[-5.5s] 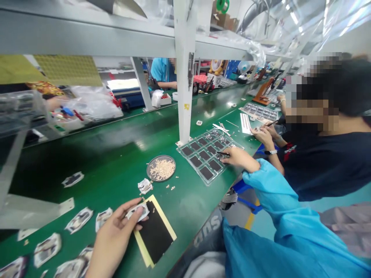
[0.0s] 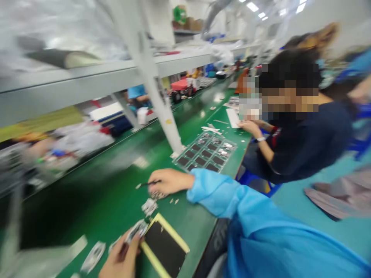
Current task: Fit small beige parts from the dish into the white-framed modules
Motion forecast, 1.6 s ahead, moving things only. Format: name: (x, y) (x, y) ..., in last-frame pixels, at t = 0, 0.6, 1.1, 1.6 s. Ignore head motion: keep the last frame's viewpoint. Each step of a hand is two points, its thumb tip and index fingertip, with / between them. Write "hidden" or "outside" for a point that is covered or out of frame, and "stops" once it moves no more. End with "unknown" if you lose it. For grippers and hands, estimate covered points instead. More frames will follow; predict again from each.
black tweezers: (149, 183) (157, 178) (155, 179) (151, 217)
white-framed module: (137, 230) (127, 219) (91, 207) (91, 207)
white-framed module: (150, 207) (150, 207) (150, 207) (127, 233)
left hand: (137, 227)/(134, 228) (131, 215)/(127, 211) (157, 217)/(147, 200) (136, 229)/(127, 224)
right hand: (149, 192)/(149, 189) (155, 181)/(156, 183) (148, 181)/(158, 189) (148, 237)/(150, 229)

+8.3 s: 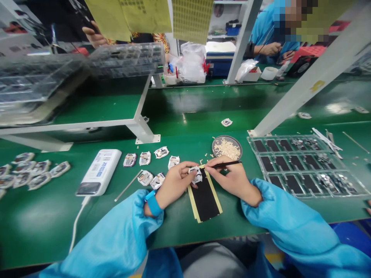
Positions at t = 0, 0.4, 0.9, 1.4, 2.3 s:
black tweezers: (224, 164) (224, 165) (224, 167) (219, 166) (216, 164)

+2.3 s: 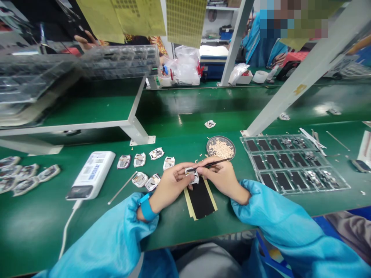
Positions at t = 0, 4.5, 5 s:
black tweezers: (210, 164) (266, 229) (254, 241)
right hand: (196, 169)/(198, 167) (264, 226)/(263, 227) (250, 238)/(249, 237)

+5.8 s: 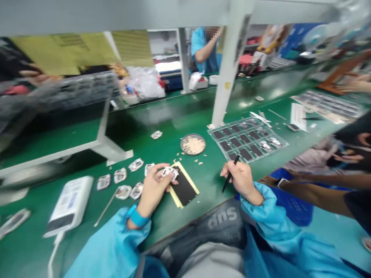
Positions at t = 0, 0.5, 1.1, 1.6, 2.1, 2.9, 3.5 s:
black tweezers: (230, 173) (185, 149) (232, 125) (245, 119) (237, 116) (180, 158) (179, 158)
small circuit board with screen: hidden hidden hidden hidden (232, 120) (168, 170) (167, 169)
left hand: (175, 172)/(169, 165) (172, 171)/(165, 167) (172, 171)/(167, 168) (169, 169)/(165, 165) (171, 169)/(169, 165) (160, 169)/(165, 161) (165, 172)/(166, 160)
right hand: (227, 163)/(222, 175) (179, 152)/(180, 153) (226, 125)/(226, 128) (240, 125)/(243, 123) (229, 121)/(229, 121) (170, 167)/(175, 172) (170, 165)/(177, 172)

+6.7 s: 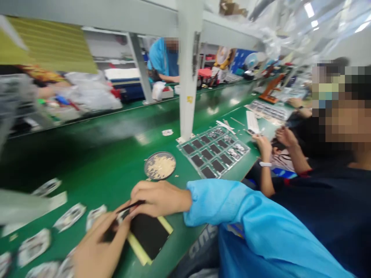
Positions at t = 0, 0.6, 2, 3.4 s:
black tweezers: (129, 207) (154, 171) (158, 170) (147, 180)
white-framed module: (123, 215) (125, 217) (71, 174) (39, 191)
white-framed module: (96, 217) (96, 217) (96, 217) (126, 206)
left hand: (132, 217)/(129, 212) (126, 218)/(129, 204) (80, 161)/(72, 159) (116, 208)/(120, 203)
right hand: (129, 215)/(131, 207) (150, 176)/(147, 174) (149, 166)/(155, 182) (135, 195)/(141, 188)

